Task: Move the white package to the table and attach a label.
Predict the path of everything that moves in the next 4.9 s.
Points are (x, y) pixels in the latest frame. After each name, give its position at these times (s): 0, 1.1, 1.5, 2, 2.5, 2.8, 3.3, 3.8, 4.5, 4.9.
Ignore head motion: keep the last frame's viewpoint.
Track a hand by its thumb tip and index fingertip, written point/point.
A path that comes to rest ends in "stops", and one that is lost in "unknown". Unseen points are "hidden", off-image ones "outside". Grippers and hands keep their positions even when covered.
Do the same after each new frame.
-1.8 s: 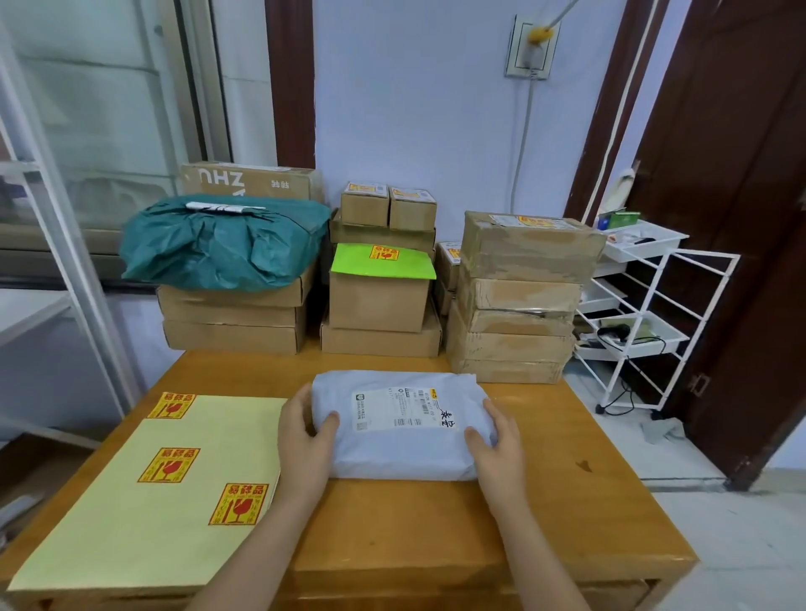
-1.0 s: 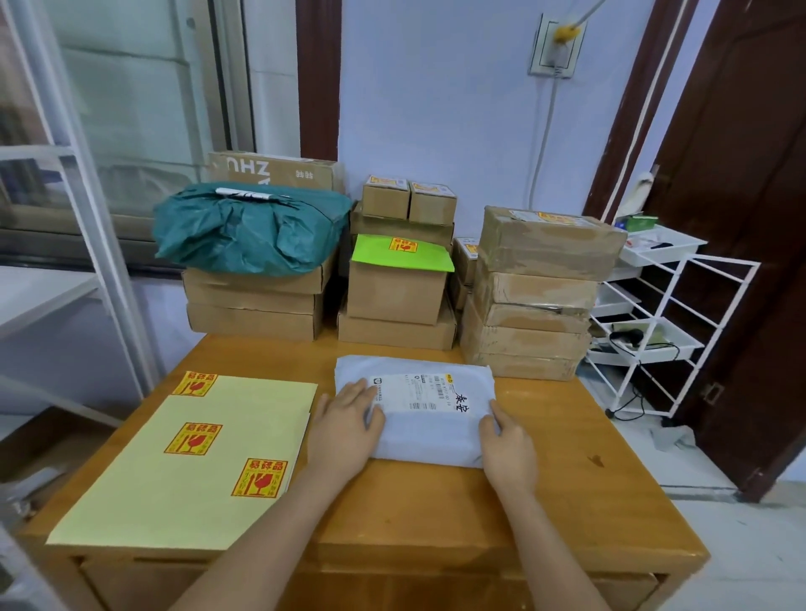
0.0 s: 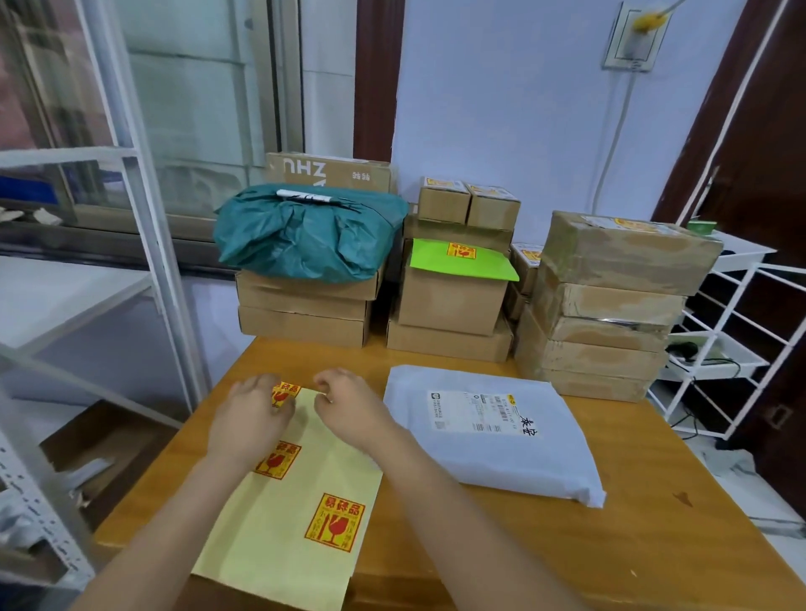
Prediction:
white plastic mailer package: (491, 431) (491, 431) (491, 431) (491, 431) (491, 431) (491, 431) (491, 431) (485, 434) (481, 461) (484, 472)
red and yellow fragile sticker: (283, 394) (277, 395) (275, 393) (273, 393) (280, 398) (284, 388) (303, 354) (545, 379) (567, 405) (562, 389)
yellow sticker backing sheet: (292, 491) (291, 499) (289, 495) (288, 493) (288, 487) (289, 490) (298, 484) (254, 511) stops
left hand: (291, 395)/(277, 377) (279, 397)/(260, 381) (278, 395)/(259, 380) (275, 398)/(259, 383) (263, 394)/(266, 388) (267, 394)/(260, 371) (268, 386)/(266, 367) (460, 373)/(448, 340) (489, 419)/(462, 374) (486, 429)/(461, 390)
right hand: (320, 392)/(313, 377) (294, 405)/(284, 381) (294, 407)/(283, 381) (292, 406)/(286, 367) (287, 396)/(287, 395) (293, 391)/(298, 399) (311, 369)/(312, 360) (528, 424)/(550, 380) (560, 463)/(570, 401) (572, 438)/(572, 387)

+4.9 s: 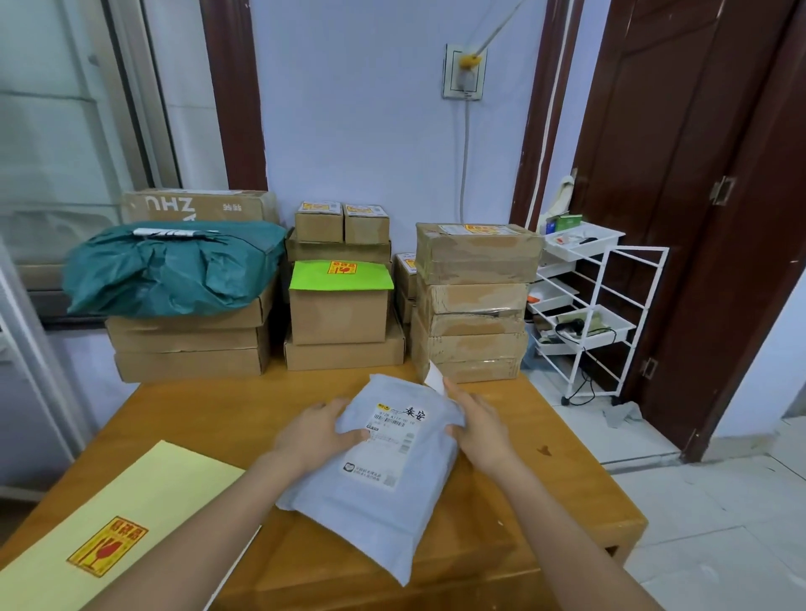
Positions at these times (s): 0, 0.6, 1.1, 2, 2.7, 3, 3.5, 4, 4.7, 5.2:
white plastic mailer package: (379, 469) (398, 461) stops
red and yellow fragile sticker: (435, 379) (413, 377) (402, 442) (398, 447) (396, 448) stops
left hand: (371, 428)/(351, 397) (372, 429)/(354, 407) (383, 420)/(383, 438) (385, 443)/(375, 454) (385, 449)/(376, 454) (387, 451)/(377, 455) (391, 458)/(376, 454) (388, 443)/(374, 444) (376, 443)/(376, 442) (373, 442)/(376, 444)
right hand: (450, 420)/(446, 376) (415, 391)/(417, 383) (401, 436)/(399, 441) (395, 445)/(407, 452) (393, 449)/(413, 455) (391, 449)/(412, 454) (392, 453)/(403, 436) (393, 443)/(403, 434) (403, 437)/(403, 433) (410, 437)/(404, 435)

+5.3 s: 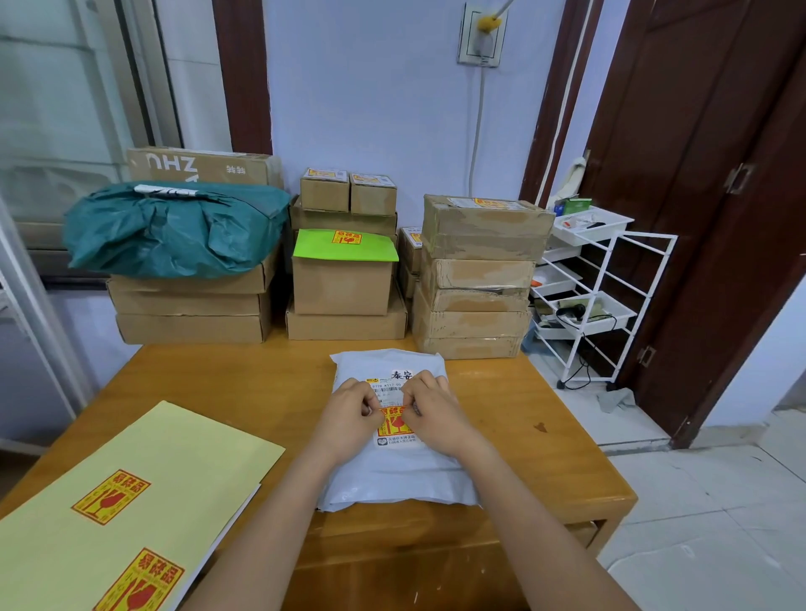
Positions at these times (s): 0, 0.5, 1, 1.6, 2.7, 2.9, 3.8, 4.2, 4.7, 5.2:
white plastic mailer package: (394, 432) (394, 432) (394, 432) (394, 432) (410, 436) (428, 439) (476, 411) (490, 395) (491, 387) (503, 385)
red and yellow fragile sticker: (393, 421) (392, 420) (396, 420) (395, 420) (470, 376) stops
yellow sticker backing sheet: (130, 511) (130, 511) (130, 511) (130, 511) (130, 511) (130, 511) (130, 511) (130, 511) (130, 511) (100, 521)
left hand: (373, 412)/(376, 412) (383, 409)/(375, 411) (372, 410)/(371, 409) (389, 409)/(377, 378) (373, 437)/(367, 405) (378, 414)/(371, 391) (467, 458)/(451, 399) (464, 428)/(461, 378) (415, 425)/(416, 383) (287, 405)/(279, 399)
right hand: (407, 408)/(404, 407) (396, 410)/(404, 405) (410, 406)/(407, 403) (396, 407)/(407, 396) (461, 429)/(463, 413) (482, 450)/(485, 458) (468, 453)/(490, 420) (488, 423)/(507, 373) (472, 409)/(503, 367) (371, 428)/(371, 408)

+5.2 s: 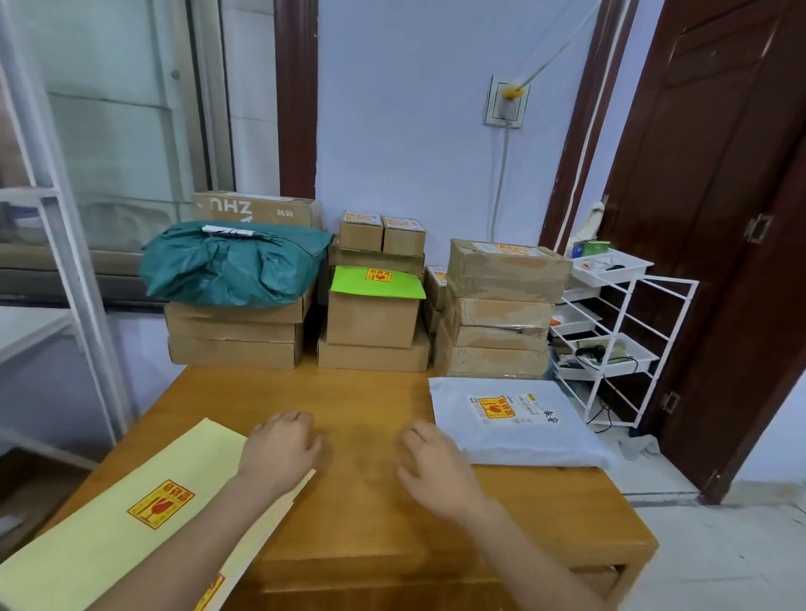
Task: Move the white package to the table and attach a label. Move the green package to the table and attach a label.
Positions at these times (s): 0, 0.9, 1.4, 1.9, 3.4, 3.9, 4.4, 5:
green plastic mailer package: (234, 263) (234, 263) (234, 263) (234, 263) (242, 267) (238, 255) (267, 266) (344, 361)
yellow sticker backing sheet: (170, 519) (206, 499) (231, 440) (247, 414) (251, 425) stops
left hand: (321, 429)/(312, 423) (270, 445)/(273, 424) (266, 451)/(261, 424) (276, 425)/(272, 414) (171, 205)/(172, 245) (180, 220)/(167, 229) (226, 225)/(192, 223) (289, 304)/(268, 306)
right hand: (397, 454)/(397, 436) (266, 527)/(300, 446) (294, 461)/(316, 404) (295, 445)/(302, 414) (289, 232)/(284, 256) (283, 220)/(288, 236) (329, 228)/(335, 231) (404, 335)/(409, 322)

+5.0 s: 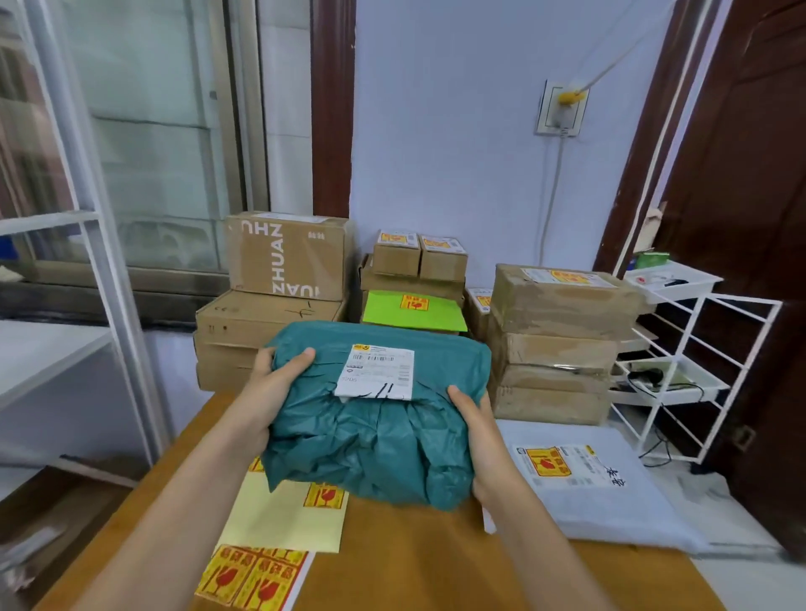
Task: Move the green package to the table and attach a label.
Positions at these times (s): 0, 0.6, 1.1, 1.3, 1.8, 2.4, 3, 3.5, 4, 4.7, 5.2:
green plastic mailer package: (375, 413) (417, 529) (416, 550) (415, 549) (418, 557) (422, 569) (423, 552) stops
yellow sticker backing sheet: (287, 504) (287, 504) (287, 504) (287, 504) (287, 504) (287, 504) (287, 504) (287, 504) (287, 504) (287, 504) (204, 497)
left hand: (316, 347)/(294, 346) (362, 456)/(336, 451) (389, 490)/(383, 454) (406, 497)/(414, 475) (407, 491)/(417, 479) outside/(422, 473) (284, 513)/(270, 483) (264, 522)/(236, 488) (289, 494)/(271, 459) (270, 496)/(260, 464) (262, 497)/(260, 472)
right hand: (445, 386)/(450, 368) (497, 486)/(484, 482) (487, 518)/(486, 514) (448, 551)/(445, 530) (448, 610)/(455, 610) (418, 558)/(421, 483) (411, 555)/(423, 470) (421, 556)/(422, 471) (322, 492)/(334, 459) (280, 503)/(301, 457) (291, 504)/(294, 463)

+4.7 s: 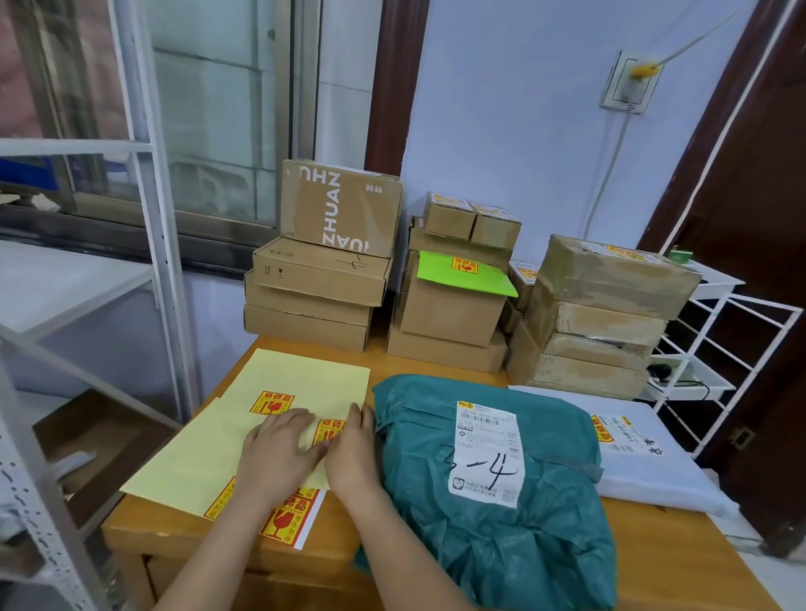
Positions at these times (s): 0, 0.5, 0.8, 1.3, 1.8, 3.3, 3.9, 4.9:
red and yellow fragile sticker: (272, 403) (272, 403) (272, 403) (276, 405) (285, 404) (287, 389) (279, 381) (375, 349)
yellow sticker backing sheet: (295, 411) (292, 412) (295, 414) (296, 415) (304, 419) (301, 418) (306, 398) (320, 427)
left hand: (327, 428)/(314, 400) (319, 429)/(313, 408) (297, 410)/(287, 386) (292, 407)/(264, 390) (291, 408)/(276, 399) (280, 401)/(278, 403) (266, 389)/(269, 387) (379, 369)/(369, 363)
right hand: (335, 436)/(352, 397) (345, 439)/(345, 403) (346, 449)/(345, 407) (324, 430)/(312, 402) (308, 412)/(304, 383) (306, 416)/(302, 390) (303, 421)/(290, 397) (377, 343)/(366, 359)

